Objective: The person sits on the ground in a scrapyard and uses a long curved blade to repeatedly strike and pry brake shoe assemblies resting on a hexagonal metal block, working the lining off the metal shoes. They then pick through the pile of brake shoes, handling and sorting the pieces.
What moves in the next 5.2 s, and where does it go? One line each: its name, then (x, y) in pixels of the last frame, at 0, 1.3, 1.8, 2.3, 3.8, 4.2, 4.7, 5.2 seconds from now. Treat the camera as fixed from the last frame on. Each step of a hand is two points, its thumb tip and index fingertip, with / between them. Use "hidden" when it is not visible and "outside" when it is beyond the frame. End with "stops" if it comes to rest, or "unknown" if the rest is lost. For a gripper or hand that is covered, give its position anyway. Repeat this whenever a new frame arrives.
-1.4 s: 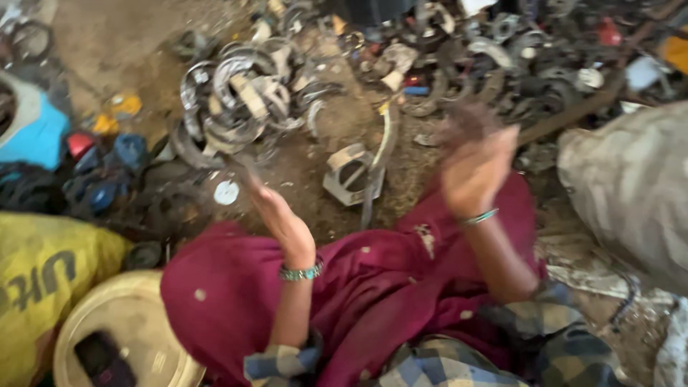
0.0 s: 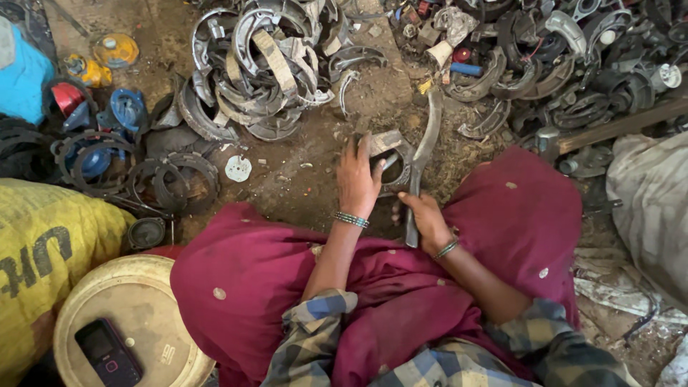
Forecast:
long curved blade: (424, 153) (561, 96) (499, 65) (423, 118) (634, 104) (619, 47) (454, 74) (435, 103)
brake shoe with beige lining: (382, 143) (391, 140) (393, 139) (396, 138) (396, 138) stops
left hand: (380, 163)/(366, 132) (381, 158)/(378, 133) (382, 154)/(381, 130) (384, 145)/(384, 132) (382, 149)/(387, 136) stops
right hand: (402, 196)/(399, 203) (469, 196)/(484, 168) (453, 184)/(465, 173) (431, 185)/(446, 171) (477, 171)/(484, 161) (502, 151)/(514, 145) (449, 171)/(460, 165) (435, 172)/(452, 164)

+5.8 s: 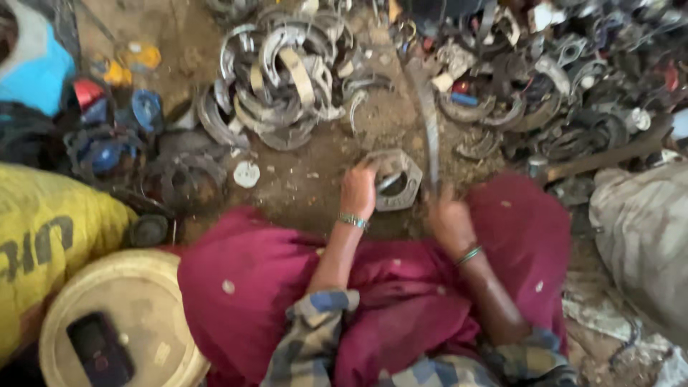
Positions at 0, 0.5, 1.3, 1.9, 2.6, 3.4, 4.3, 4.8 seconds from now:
long curved blade: (431, 129) (420, 134) (573, 103) (575, 113) (595, 150) (416, 130) (609, 168) (591, 108)
right hand: (426, 192)/(441, 186) (420, 199)/(430, 192) (472, 178)/(487, 173) (478, 186)/(487, 184) (466, 188)/(479, 181) (418, 196)/(435, 191) (478, 182)/(490, 179) (479, 178)/(493, 174)

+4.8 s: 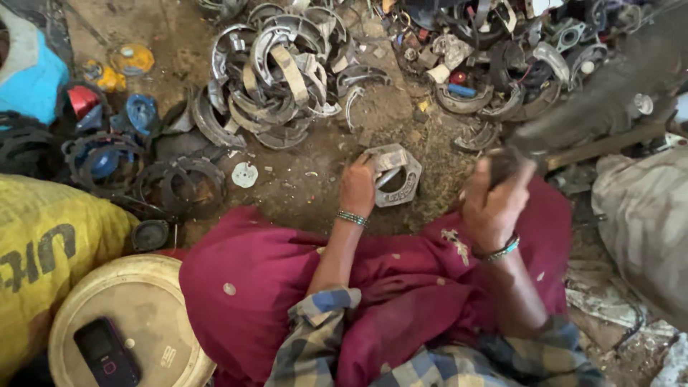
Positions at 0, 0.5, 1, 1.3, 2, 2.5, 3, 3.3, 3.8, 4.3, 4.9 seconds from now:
long curved blade: (597, 99) (486, 85) (440, 99) (506, 108) (403, 141) (494, 93) (592, 116) (428, 121) (406, 140) (409, 121) (413, 121)
right hand: (481, 174)/(496, 169) (450, 174)/(468, 170) (434, 184)/(457, 165) (446, 178)/(460, 172) (417, 197)/(429, 187) (437, 191)/(450, 188) (462, 187)/(472, 181) (425, 189)/(445, 179) (419, 198)/(431, 194) (419, 194)/(430, 186) (416, 196)/(432, 188)

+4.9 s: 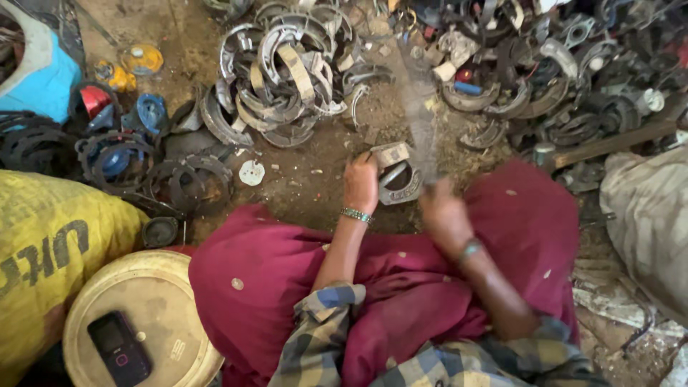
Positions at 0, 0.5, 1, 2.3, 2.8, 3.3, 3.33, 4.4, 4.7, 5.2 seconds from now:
long curved blade: (419, 118) (428, 148) (419, 151) (416, 156) (392, 129) (425, 121) (438, 119) (483, 113) (401, 117) (386, 122)
brake shoe with beige lining: (389, 156) (385, 157) (359, 151) (357, 167) (366, 169) stops
left hand: (373, 167)/(376, 159) (380, 174)/(369, 153) (362, 159)/(357, 148) (348, 154)/(342, 179) (357, 155)/(353, 172) (360, 155)/(355, 174) stops
right hand: (422, 194)/(439, 186) (424, 197)/(432, 207) (416, 205)/(425, 206) (412, 211)/(421, 209) (409, 214)/(418, 192) (413, 212)/(428, 191) (413, 211)/(428, 192) (421, 202)/(435, 188) (405, 203)/(418, 189) (398, 204)/(410, 188)

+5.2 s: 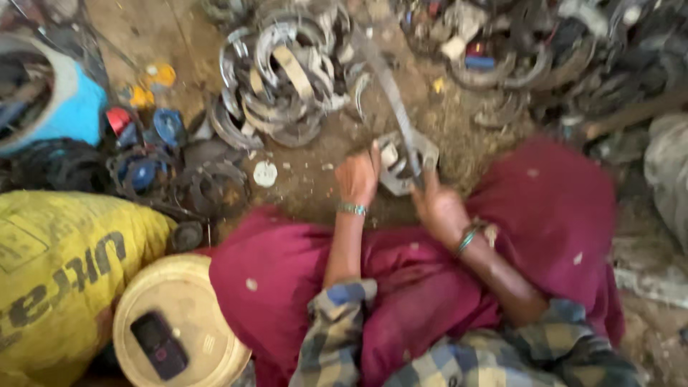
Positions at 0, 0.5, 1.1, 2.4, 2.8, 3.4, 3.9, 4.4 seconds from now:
long curved blade: (396, 105) (417, 88) (446, 86) (383, 128) (429, 84) (382, 110) (398, 99) (419, 88)
right hand: (415, 189)/(427, 172) (423, 180)/(438, 172) (427, 181)/(443, 167) (415, 186)/(429, 167) (423, 176)/(437, 172) (412, 183)/(420, 172) (423, 187)/(423, 173) (420, 177)/(438, 170)

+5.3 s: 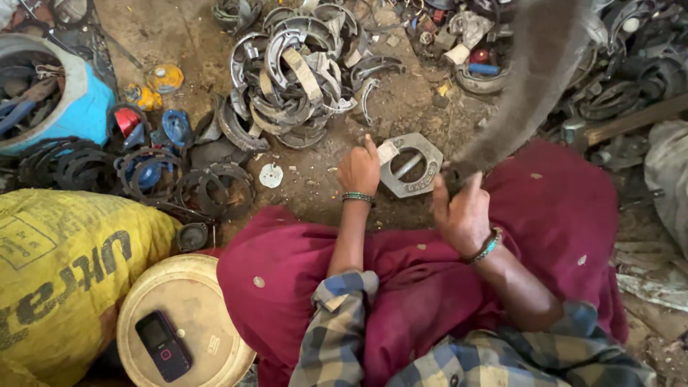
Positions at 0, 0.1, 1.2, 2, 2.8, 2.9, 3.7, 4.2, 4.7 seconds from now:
long curved blade: (532, 91) (476, 84) (412, 97) (405, 97) (388, 119) (407, 133) (533, 115) (499, 89) (462, 118)
right hand: (437, 184)/(450, 175) (437, 182)/(451, 174) (425, 194)/(438, 185) (422, 191)/(437, 174) (420, 192)/(433, 179) (418, 193)/(432, 175) (435, 191)/(453, 184) (438, 187)/(457, 178) (428, 195)/(444, 189)

